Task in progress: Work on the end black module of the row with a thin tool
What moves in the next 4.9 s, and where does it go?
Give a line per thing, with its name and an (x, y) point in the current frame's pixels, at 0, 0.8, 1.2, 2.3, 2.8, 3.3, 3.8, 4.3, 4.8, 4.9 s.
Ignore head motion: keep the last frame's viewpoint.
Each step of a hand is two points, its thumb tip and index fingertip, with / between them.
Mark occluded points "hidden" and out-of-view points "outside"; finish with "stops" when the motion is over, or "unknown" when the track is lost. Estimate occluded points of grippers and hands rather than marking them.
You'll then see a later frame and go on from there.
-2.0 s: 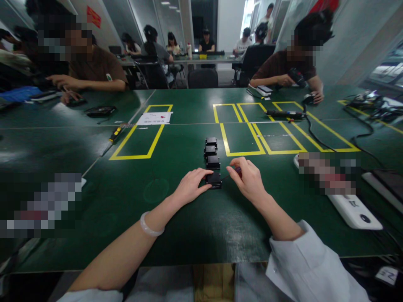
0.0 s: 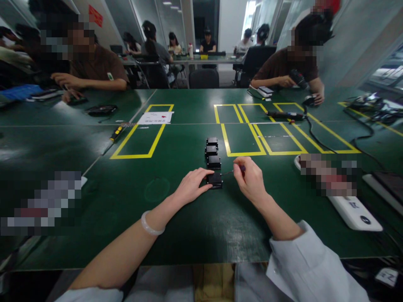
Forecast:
right hand: (236, 167)/(234, 164) (236, 165)/(234, 164) (233, 165)/(234, 165) (228, 163)/(228, 163) (232, 159)/(228, 158) (229, 159)/(232, 163) (231, 160)/(229, 159) stops

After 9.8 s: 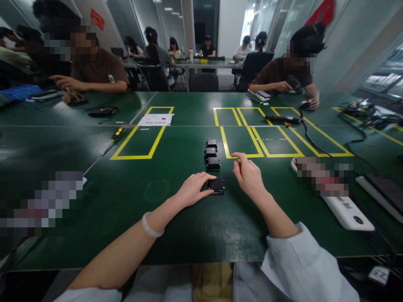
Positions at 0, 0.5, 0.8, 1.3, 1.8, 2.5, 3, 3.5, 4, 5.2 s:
right hand: (235, 163)/(232, 157) (234, 162)/(234, 164) (237, 162)/(233, 158) (233, 163)/(232, 163) stops

